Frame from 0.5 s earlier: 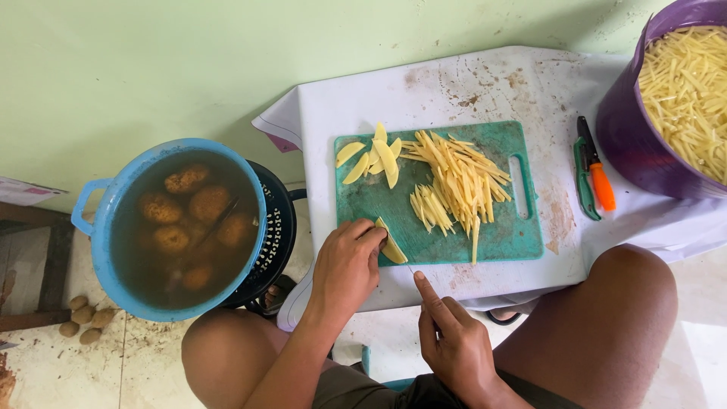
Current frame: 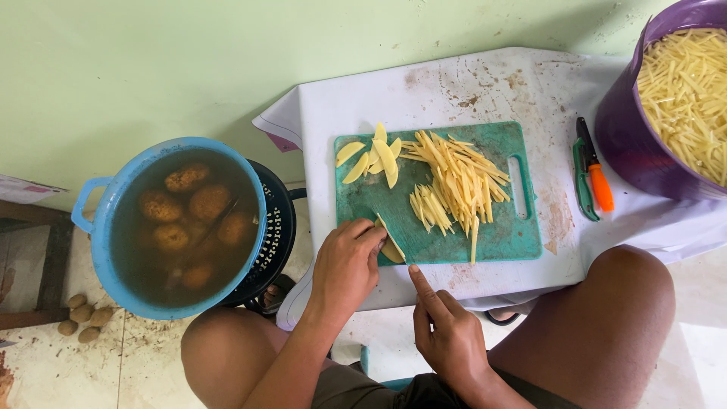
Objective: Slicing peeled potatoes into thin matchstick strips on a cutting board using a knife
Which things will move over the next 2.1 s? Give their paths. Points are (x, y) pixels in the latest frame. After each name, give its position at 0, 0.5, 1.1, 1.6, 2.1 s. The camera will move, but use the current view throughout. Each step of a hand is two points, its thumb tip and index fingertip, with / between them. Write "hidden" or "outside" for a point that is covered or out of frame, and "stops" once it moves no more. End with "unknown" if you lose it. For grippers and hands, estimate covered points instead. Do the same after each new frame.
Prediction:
right hand: (422, 302)/(415, 268) (423, 303)/(418, 269) (434, 312)/(428, 282) (428, 306)/(420, 272) (435, 317)/(427, 279)

